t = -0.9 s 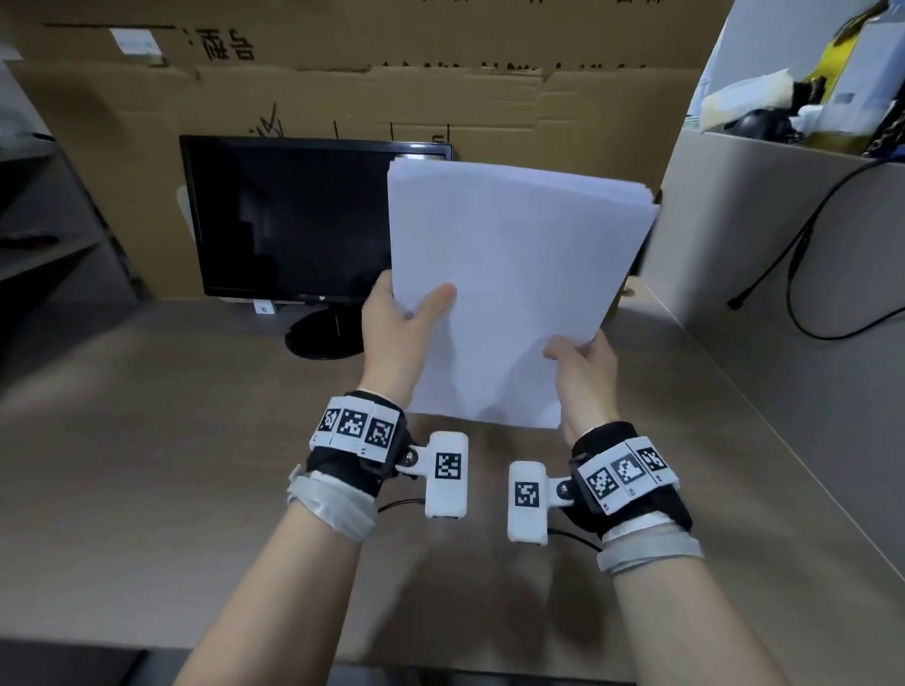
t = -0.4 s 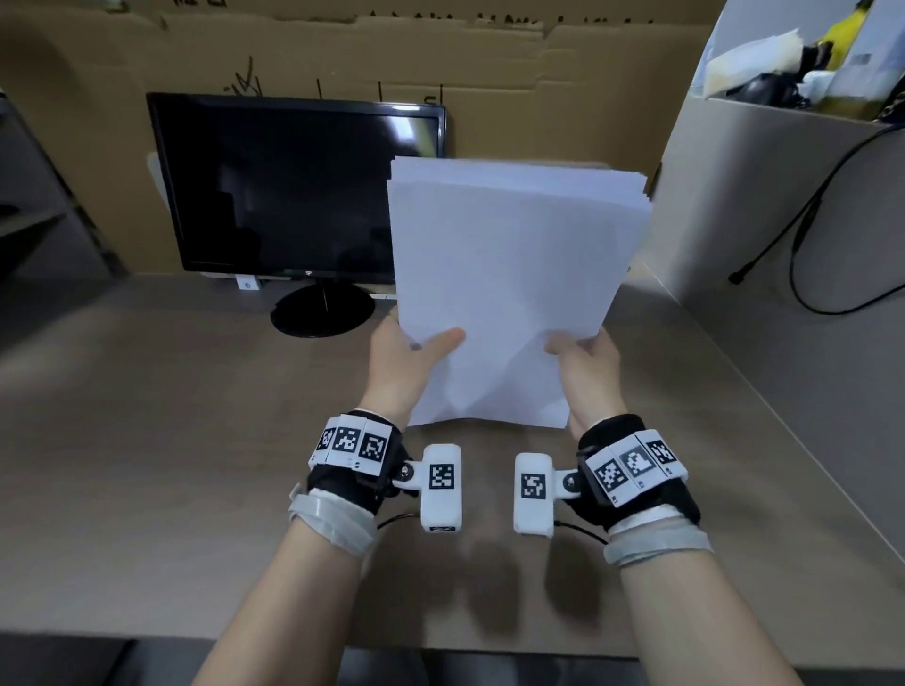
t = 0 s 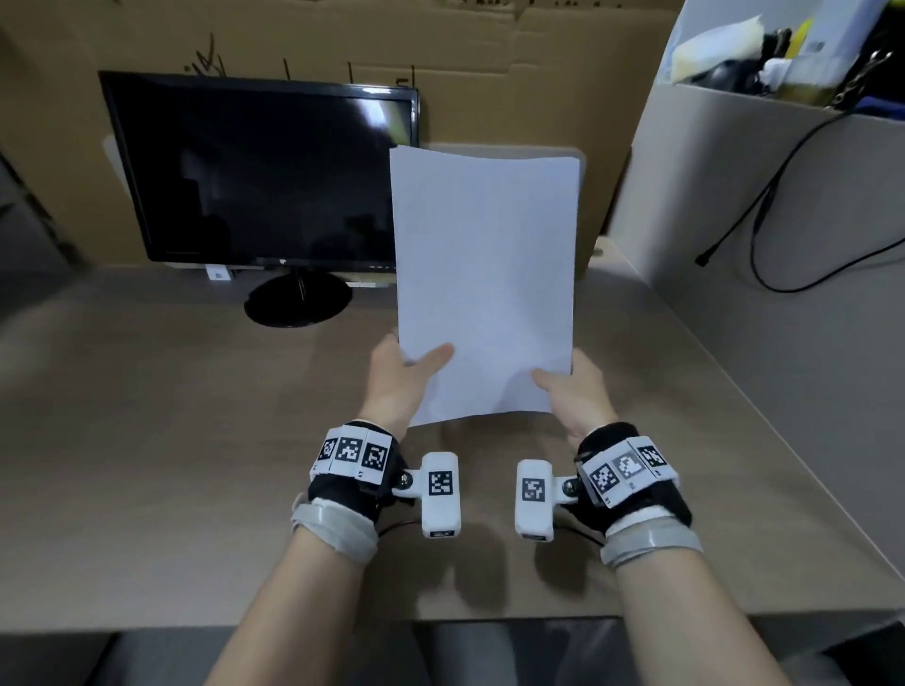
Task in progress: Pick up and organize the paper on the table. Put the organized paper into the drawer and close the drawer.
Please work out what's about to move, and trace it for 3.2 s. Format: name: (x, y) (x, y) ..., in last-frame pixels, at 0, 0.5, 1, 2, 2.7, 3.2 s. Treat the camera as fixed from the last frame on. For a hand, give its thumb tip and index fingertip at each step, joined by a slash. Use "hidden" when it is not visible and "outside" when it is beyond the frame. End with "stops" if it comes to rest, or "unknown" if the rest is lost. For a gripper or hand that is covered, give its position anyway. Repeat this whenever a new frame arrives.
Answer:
stack of white paper: (485, 283) (674, 430) outside outside outside hidden
left hand: (449, 349)/(433, 335) (629, 483)/(621, 457) outside outside outside (821, 625)/(823, 615)
right hand: (537, 377)/(538, 357) (804, 507)/(815, 486) outside outside outside outside

